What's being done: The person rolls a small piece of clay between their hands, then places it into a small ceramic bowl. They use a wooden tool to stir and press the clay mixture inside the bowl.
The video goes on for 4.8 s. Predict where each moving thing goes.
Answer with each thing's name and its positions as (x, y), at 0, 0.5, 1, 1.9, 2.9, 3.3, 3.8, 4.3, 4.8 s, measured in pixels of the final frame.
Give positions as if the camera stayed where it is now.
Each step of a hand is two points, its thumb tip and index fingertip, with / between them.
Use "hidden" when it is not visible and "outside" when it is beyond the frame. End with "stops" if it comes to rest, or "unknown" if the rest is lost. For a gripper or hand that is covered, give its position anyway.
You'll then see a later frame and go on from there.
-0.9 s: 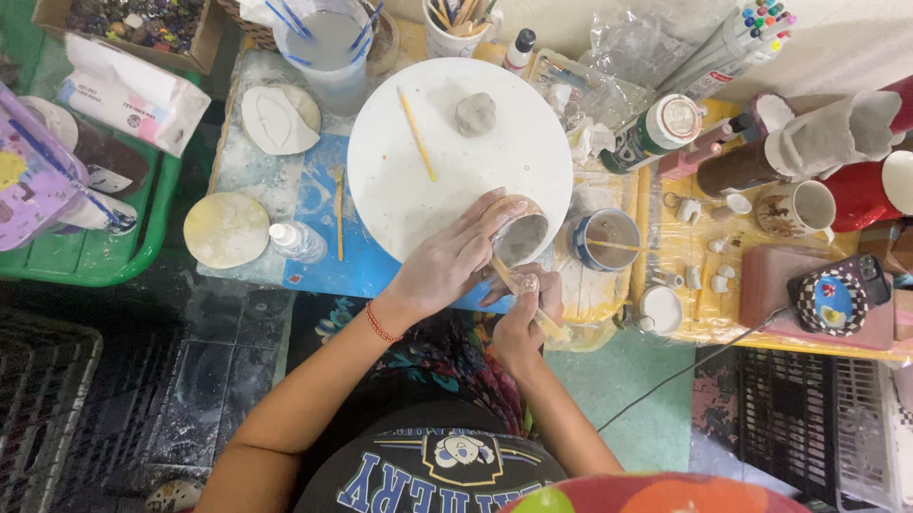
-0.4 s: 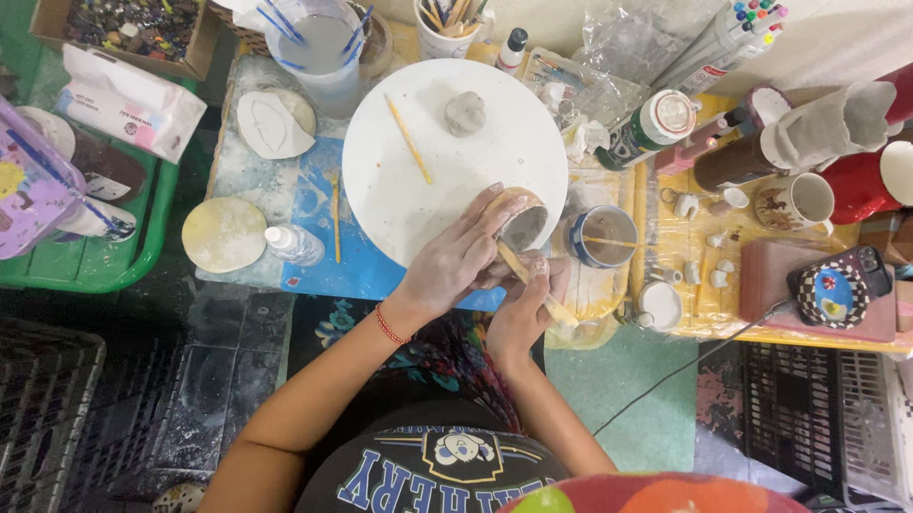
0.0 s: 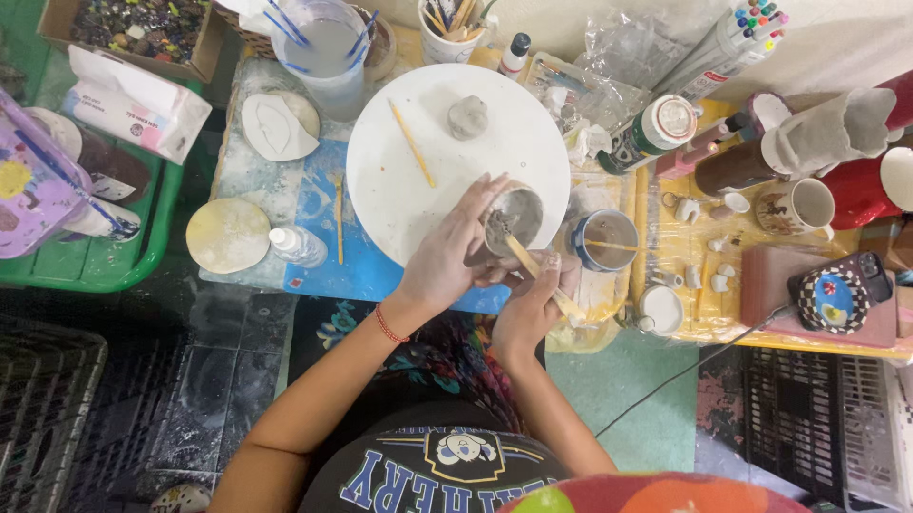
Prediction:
small ceramic bowl: (512, 219) (492, 197) stops
flat wooden sculpting tool: (539, 274) (544, 260) (475, 267) (490, 243) (499, 257) (580, 236) (552, 236) (547, 240) (536, 249)
small piece of wet gray clay: (498, 227) (407, 214) (437, 206) (452, 184) hidden hidden (420, 194) stops
left hand: (489, 269)/(497, 178) (389, 185)/(403, 203) (399, 160)/(429, 193) (406, 143)/(453, 168) (451, 162)/(458, 210) (415, 156)/(439, 188) (391, 136)/(421, 190) (412, 145)/(414, 202) (412, 142)/(408, 193)
right hand: (554, 259)/(537, 257) (557, 247)/(546, 246) (454, 263)/(475, 261) (497, 262)/(500, 245) (508, 275)/(515, 259) (595, 261)/(601, 250) (575, 262)/(571, 247) (566, 264)/(563, 249) (554, 269)/(548, 256)

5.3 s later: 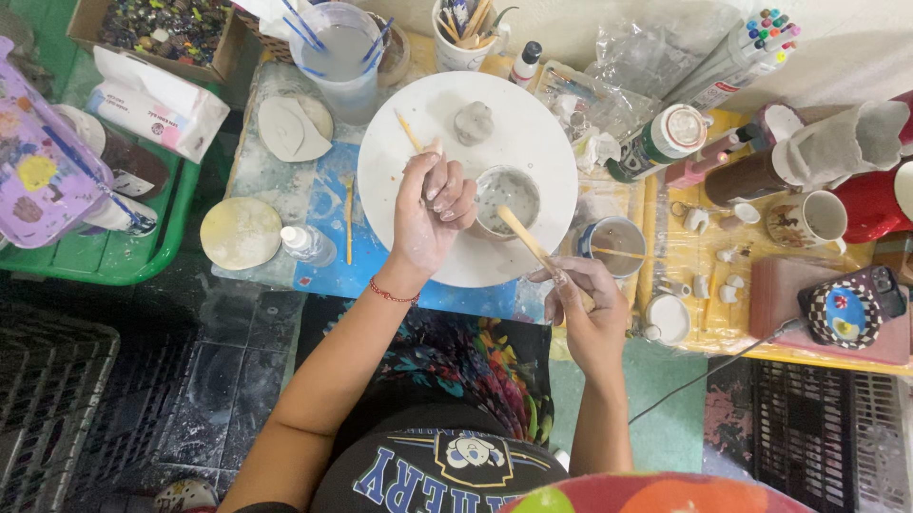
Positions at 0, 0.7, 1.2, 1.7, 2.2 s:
flat wooden sculpting tool: (544, 256) (552, 245) (545, 220) (542, 231) (555, 241)
left hand: (430, 148)/(426, 194) (437, 169)/(426, 212) (450, 181)/(467, 196) (509, 253)/(472, 167) (501, 258)/(509, 180)
right hand: (561, 276)/(554, 263) (563, 272)/(564, 252) (547, 230)/(548, 215) (547, 238)/(544, 225) (557, 242)/(556, 232)

